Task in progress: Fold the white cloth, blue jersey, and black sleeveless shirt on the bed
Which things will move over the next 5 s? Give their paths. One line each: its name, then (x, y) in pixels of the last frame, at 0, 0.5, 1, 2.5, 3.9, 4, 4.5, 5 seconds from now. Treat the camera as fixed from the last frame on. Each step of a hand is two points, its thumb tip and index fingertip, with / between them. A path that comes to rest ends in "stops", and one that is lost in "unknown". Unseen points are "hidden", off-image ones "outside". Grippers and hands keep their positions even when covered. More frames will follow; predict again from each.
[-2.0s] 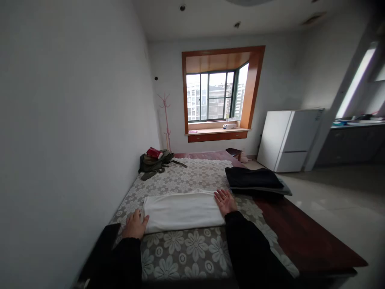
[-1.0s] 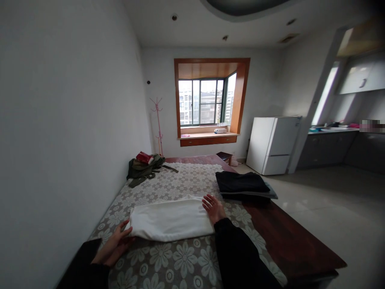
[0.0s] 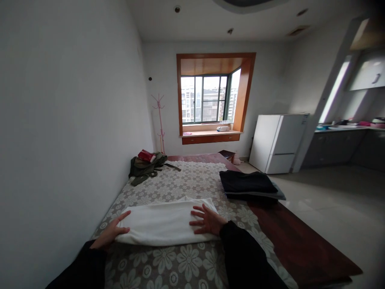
white cloth: (168, 222) (187, 216) (191, 217) (193, 219) (237, 173) (239, 176) (242, 178) (241, 179)
left hand: (129, 229)/(130, 213) (170, 197)/(169, 176) (178, 214)/(179, 207) (183, 232)/(179, 208) (177, 218)/(177, 210) stops
right hand: (204, 204)/(194, 208) (209, 199)/(195, 205) (206, 217)/(202, 199) (209, 222)/(206, 199) (250, 169)/(244, 161) (254, 171)/(248, 165) (257, 178)/(253, 166) unknown

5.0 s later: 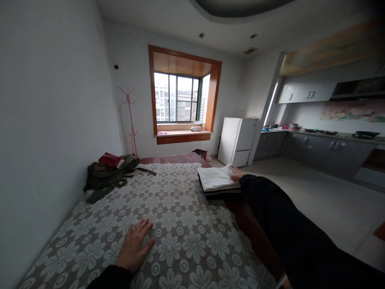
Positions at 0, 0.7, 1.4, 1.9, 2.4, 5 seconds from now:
white cloth: (217, 178) (216, 179) (213, 180) (224, 178) (222, 179) (98, 171)
stack of folded dark clothes: (221, 193) (221, 193) (221, 193) (221, 193) (221, 193) (103, 148)

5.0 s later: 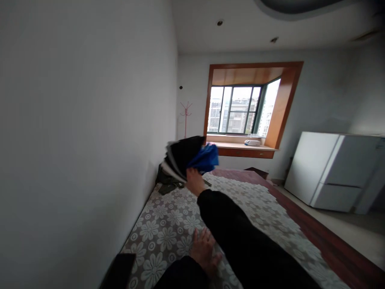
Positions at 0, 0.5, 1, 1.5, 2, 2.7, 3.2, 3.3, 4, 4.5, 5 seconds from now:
white cloth: (171, 171) (161, 207) stops
stack of folded dark clothes: (183, 154) (165, 189) stops
blue marathon jersey: (206, 158) (167, 183) (168, 180) (210, 236) (216, 240) (235, 284) (229, 277) (228, 276) outside (226, 259) (226, 258)
left hand: (224, 262)/(223, 243) (221, 251)/(223, 236) unknown
right hand: (188, 185)/(186, 177) (182, 197)/(175, 188) (178, 187)/(176, 190) (230, 235)/(231, 236) (233, 243)/(230, 229) (306, 280)/(291, 265) outside/(292, 255) (301, 288)/(286, 254) outside/(291, 262) (288, 257)/(272, 237) (285, 249)/(278, 246)

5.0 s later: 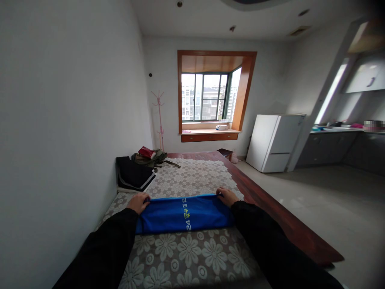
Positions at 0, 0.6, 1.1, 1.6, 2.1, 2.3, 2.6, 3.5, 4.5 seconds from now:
blue marathon jersey: (185, 214) (188, 221) (185, 159) (187, 188) (193, 233) (193, 233) (192, 232) (193, 232) (188, 206)
left hand: (148, 203)/(150, 203) (131, 235)/(135, 234) (145, 143)/(145, 142) (143, 205)/(150, 204) (138, 245)/(139, 250) (149, 206)/(148, 208) (157, 194)/(153, 195) (158, 198)/(157, 197) (162, 179)/(163, 179)
right hand: (220, 198)/(217, 197) (248, 228)/(248, 231) (222, 139)/(223, 141) (231, 198)/(230, 200) (251, 240)/(249, 242) (227, 200)/(229, 203) (218, 192)/(221, 192) (220, 197)/(220, 194) (209, 179)/(209, 179)

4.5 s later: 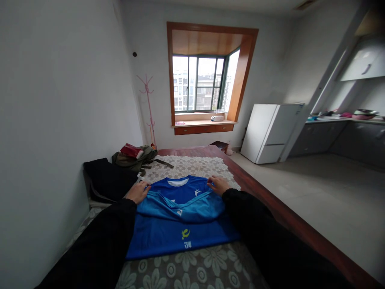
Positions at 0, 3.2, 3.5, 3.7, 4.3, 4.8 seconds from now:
blue marathon jersey: (183, 216) (192, 276) (191, 275) (190, 281) (182, 253) (185, 250)

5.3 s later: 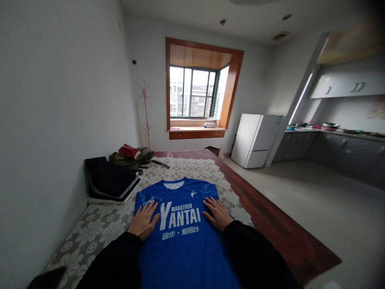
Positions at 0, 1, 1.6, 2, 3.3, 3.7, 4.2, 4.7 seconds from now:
left hand: (158, 214)/(157, 205) (154, 213)/(153, 202) (156, 217)/(154, 204) (157, 217)/(155, 204) (149, 213)/(155, 207) (141, 231)/(149, 228) (144, 230)/(150, 217) (157, 228)/(153, 206)
right hand: (204, 212)/(203, 202) (202, 198)/(201, 191) (199, 201)/(201, 191) (199, 201)/(201, 192) (200, 200)/(196, 194) (200, 201)/(199, 202) (201, 201)/(198, 201) (204, 198)/(198, 196)

